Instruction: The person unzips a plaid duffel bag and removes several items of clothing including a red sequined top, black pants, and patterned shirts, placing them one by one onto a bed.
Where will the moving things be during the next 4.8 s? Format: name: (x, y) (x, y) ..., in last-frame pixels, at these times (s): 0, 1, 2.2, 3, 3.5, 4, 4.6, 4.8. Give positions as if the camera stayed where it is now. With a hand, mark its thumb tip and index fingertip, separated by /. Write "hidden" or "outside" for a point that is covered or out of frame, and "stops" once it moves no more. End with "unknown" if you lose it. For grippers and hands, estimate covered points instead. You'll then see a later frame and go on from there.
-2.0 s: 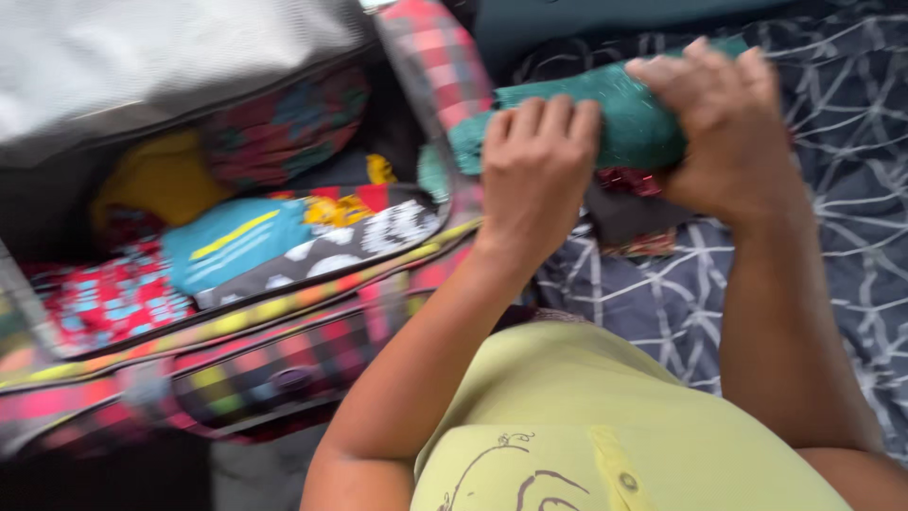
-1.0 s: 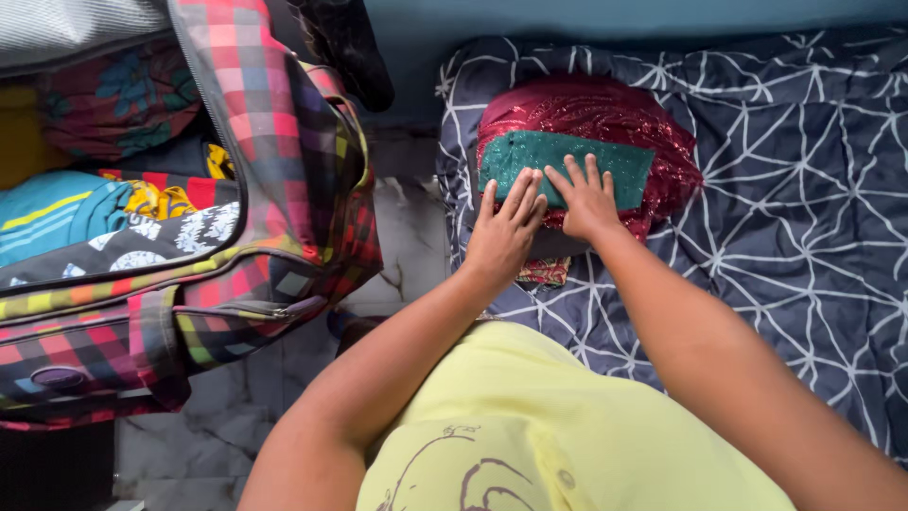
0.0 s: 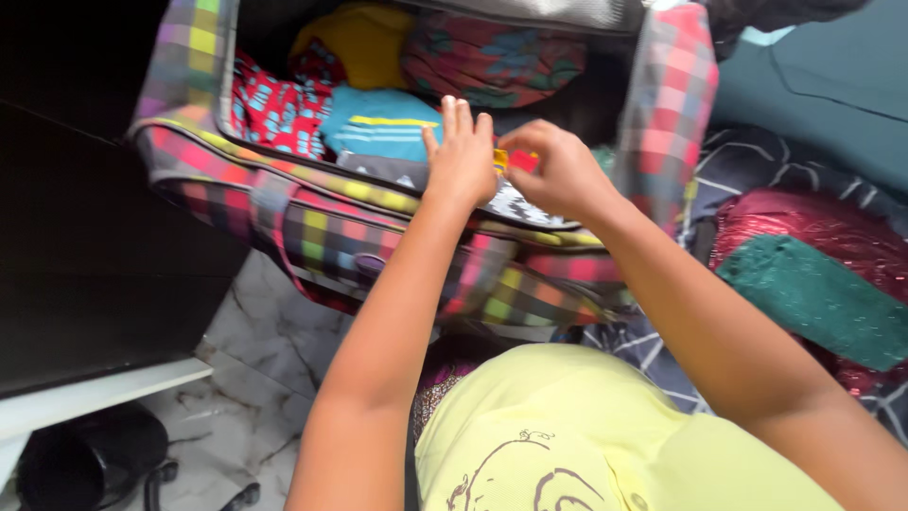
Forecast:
pink floral cloth bundle: (494, 60) (522, 93) (559, 117) outside (842, 332) (827, 330) (856, 349) (866, 329)
left hand: (494, 166)/(484, 113) (469, 75)/(423, 89) (461, 93)/(480, 77) outside (817, 329)/(799, 301) (785, 328)/(821, 303) (823, 331)/(855, 290) (843, 299)/(881, 251)
right hand: (517, 165)/(515, 138) (558, 127)/(556, 128) (672, 138)/(642, 126) outside (830, 313)/(882, 292) (814, 305)/(877, 303) (854, 282)/outside (878, 236)/outside

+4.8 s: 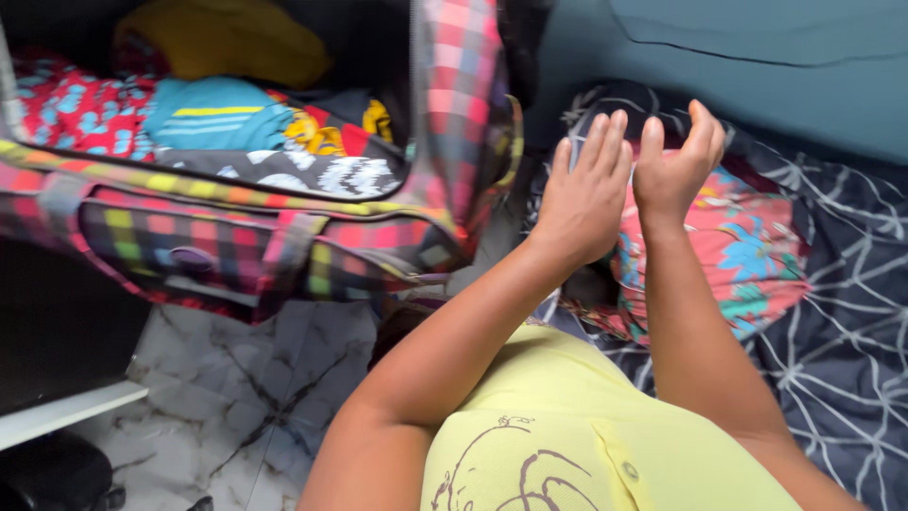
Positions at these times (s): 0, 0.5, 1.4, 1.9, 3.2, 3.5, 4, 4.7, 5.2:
teal garment with yellow stripe: (216, 116) (216, 116) (253, 137) (235, 49) (731, 221) (713, 228) (716, 220) (773, 198) (773, 198)
left hand: (608, 195)/(621, 137) (308, 115)/(273, 64) (308, 152)/(256, 114) (245, 61)/(217, 48) (701, 250)/(739, 223) (682, 249)/(720, 226) (691, 247)/(711, 222) (394, 136)/(389, 112) (277, 136)/(265, 116)
right hand: (649, 127)/(690, 107) (307, 107)/(309, 96) (330, 147)/(323, 134) (231, 136)/(225, 22) (753, 246)/(756, 250) (736, 249)/(749, 261) (741, 250)/(759, 222) (407, 127)/(399, 115) (309, 134)/(303, 124)

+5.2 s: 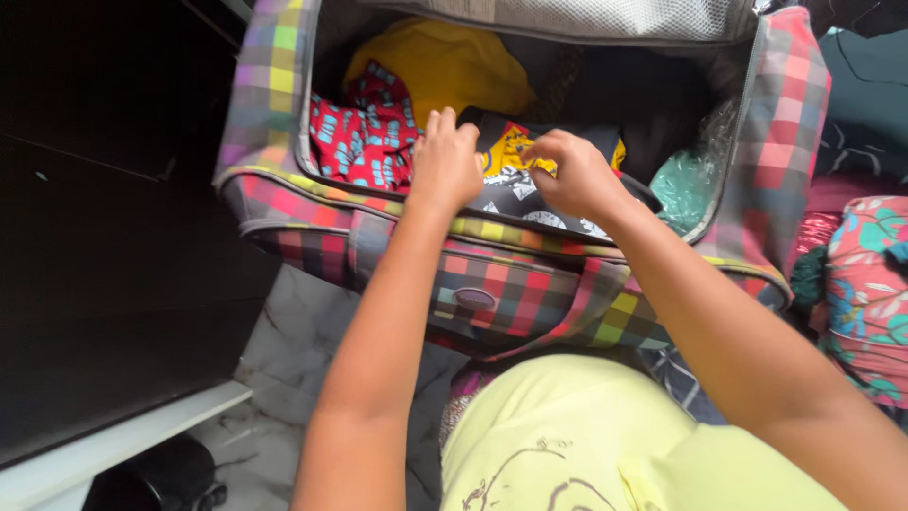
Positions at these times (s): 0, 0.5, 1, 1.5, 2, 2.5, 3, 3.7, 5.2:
black cloth with white XO print: (525, 206) (525, 206) (527, 225) (549, 226) (582, 153) (669, 165) outside (839, 357) (891, 377)
black-and-white Greek key cloth: hidden hidden (520, 194) (533, 219) (608, 204) (719, 182) (898, 146) outside outside
left hand: (481, 159)/(472, 134) (518, 183)/(495, 128) (516, 245)/(501, 168) (530, 241)/(532, 207) (545, 165)/(537, 152) (586, 160)/(593, 158) (818, 65)/(833, 61) outside (894, 277)/(872, 253)
right hand: (535, 169)/(528, 157) (521, 182)/(527, 145) (543, 240)/(560, 202) (577, 240)/(570, 216) (594, 199)/(624, 168) (739, 165)/(773, 120) outside (866, 368)/(864, 360) (907, 274)/outside

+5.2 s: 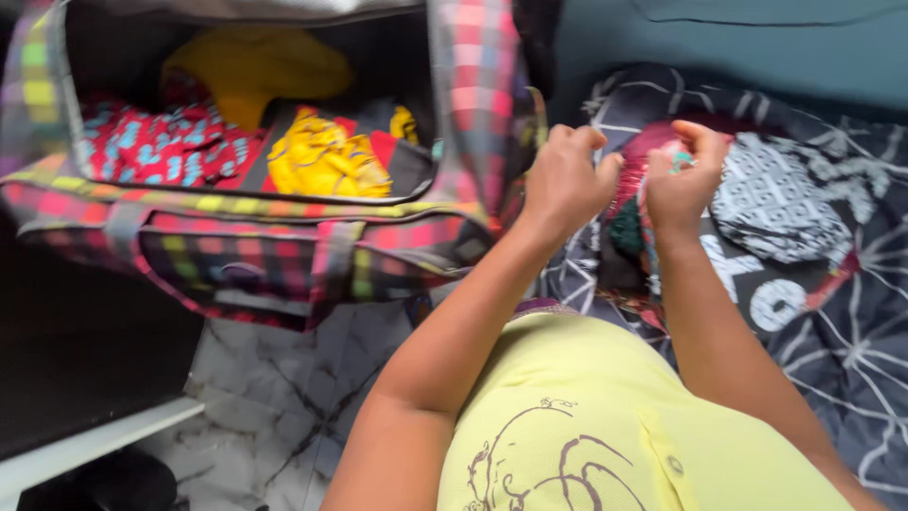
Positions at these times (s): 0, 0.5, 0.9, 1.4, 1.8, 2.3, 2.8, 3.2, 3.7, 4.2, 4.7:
red-black striped cloth with yellow patterned piece: (326, 159) (326, 159) (343, 169) (339, 160) (320, 109) (300, 77) (492, 112) (678, 188) (726, 246) (711, 245) (745, 224)
left hand: (616, 158)/(599, 142) (290, 126)/(285, 103) (304, 151)/(282, 120) (240, 142)/(207, 151) (261, 129)/(235, 142) (250, 120)/(278, 80) (431, 121)/(469, 91) (641, 183)/(680, 173) (715, 246)/(687, 239) (689, 253)/(647, 221) (692, 209)/(665, 194)
right hand: (666, 154)/(679, 132) (326, 154)/(346, 121) (331, 193)/(367, 155) (370, 180)/(376, 168) (358, 125)/(358, 110) (367, 80)/(365, 55) (575, 88)/(573, 70) (755, 187)/(738, 160) (773, 240)/(807, 227) (752, 235)/(814, 221) (713, 172)/(744, 143)

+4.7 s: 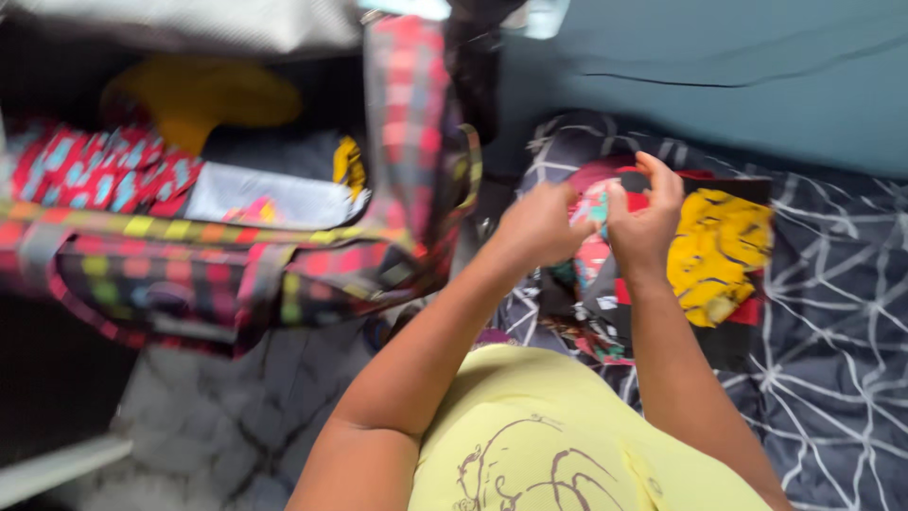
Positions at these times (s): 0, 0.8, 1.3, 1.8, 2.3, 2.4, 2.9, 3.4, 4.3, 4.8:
pale blue-grey folded cloth: (270, 196) (270, 196) (277, 169) (218, 99) (313, 94) (381, 106) (776, 239) (695, 250) (712, 235) (712, 235)
left hand: (592, 222)/(572, 208) (240, 161)/(240, 132) (201, 162)/(173, 141) (191, 155)/(196, 152) (201, 148)/(182, 134) (212, 129)/(197, 109) (478, 176)/(478, 163) (577, 213)/(577, 204) (525, 217)/(521, 202) (262, 157)/(256, 150)
right hand: (618, 188)/(644, 160) (277, 198)/(279, 169) (314, 199)/(324, 188) (261, 133)/(265, 112) (341, 97)/(353, 75) (411, 111)/(427, 88) (799, 257)/(799, 237) (708, 273)/(720, 271) (694, 203)/(736, 184) (321, 162)/(333, 141)

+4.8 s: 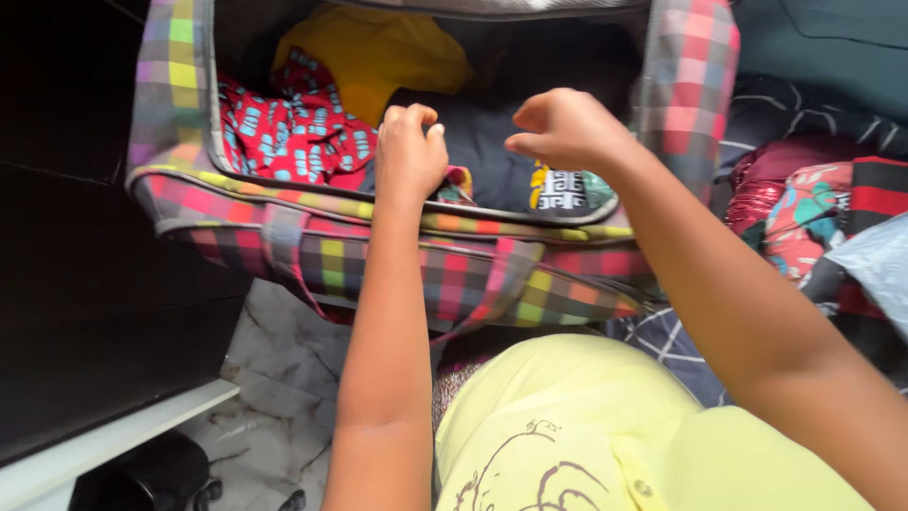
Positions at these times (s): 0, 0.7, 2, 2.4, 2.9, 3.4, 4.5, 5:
navy garment with yellow trim: (480, 153) (453, 157) (885, 134) (823, 144) (796, 149) (783, 152) (853, 147) (853, 147)
left hand: (443, 128)/(436, 117) (406, 158)/(385, 126) (884, 158)/outside (856, 188)/(887, 164) (839, 219)/(871, 185) (827, 232)/(847, 204) (810, 239)/(827, 209) (782, 179)/(808, 126)
right hand: (516, 144)/(524, 118) (446, 183)/(458, 143) outside/(882, 139) (829, 150)/(807, 145) (815, 168)/(795, 160) (806, 169)/(783, 178) (869, 166)/(866, 162) (807, 171)/(808, 157)

